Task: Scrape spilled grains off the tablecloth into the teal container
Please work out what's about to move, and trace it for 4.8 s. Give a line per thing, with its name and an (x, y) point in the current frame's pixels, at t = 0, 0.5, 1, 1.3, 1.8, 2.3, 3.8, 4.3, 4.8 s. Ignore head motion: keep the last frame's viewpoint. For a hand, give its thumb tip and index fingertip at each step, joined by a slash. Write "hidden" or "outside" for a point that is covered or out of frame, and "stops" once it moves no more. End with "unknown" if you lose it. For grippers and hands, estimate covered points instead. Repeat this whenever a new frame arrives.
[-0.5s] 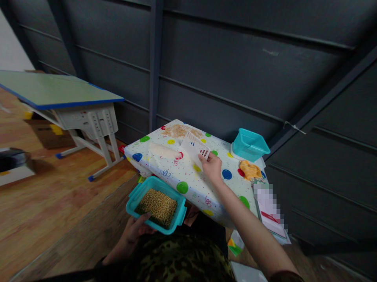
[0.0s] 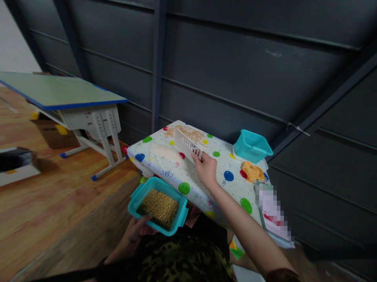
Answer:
white slotted plastic scraper: (187, 146) (193, 143) (212, 144) (211, 158) (181, 148) (196, 152) (181, 145) (165, 138) (180, 135)
left hand: (155, 213)/(149, 216) (158, 214)/(151, 218) (157, 216)/(153, 220) (159, 217)/(154, 219) (160, 216)/(156, 222) (160, 213)/(155, 218) (161, 217)/(155, 223) unknown
right hand: (193, 155)/(193, 161) (198, 146)/(198, 146) (215, 144)/(215, 143) (213, 164)/(211, 168) (180, 161)/(179, 151) (204, 155)/(206, 154) (189, 161)/(186, 155) (171, 154)/(166, 148) (185, 144)/(184, 140)

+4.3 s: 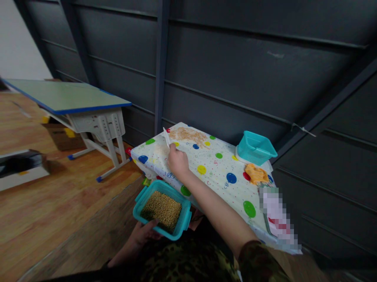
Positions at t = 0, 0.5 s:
white slotted plastic scraper: (167, 140) (182, 137)
right hand: (173, 156)/(169, 150) (187, 146)/(186, 142)

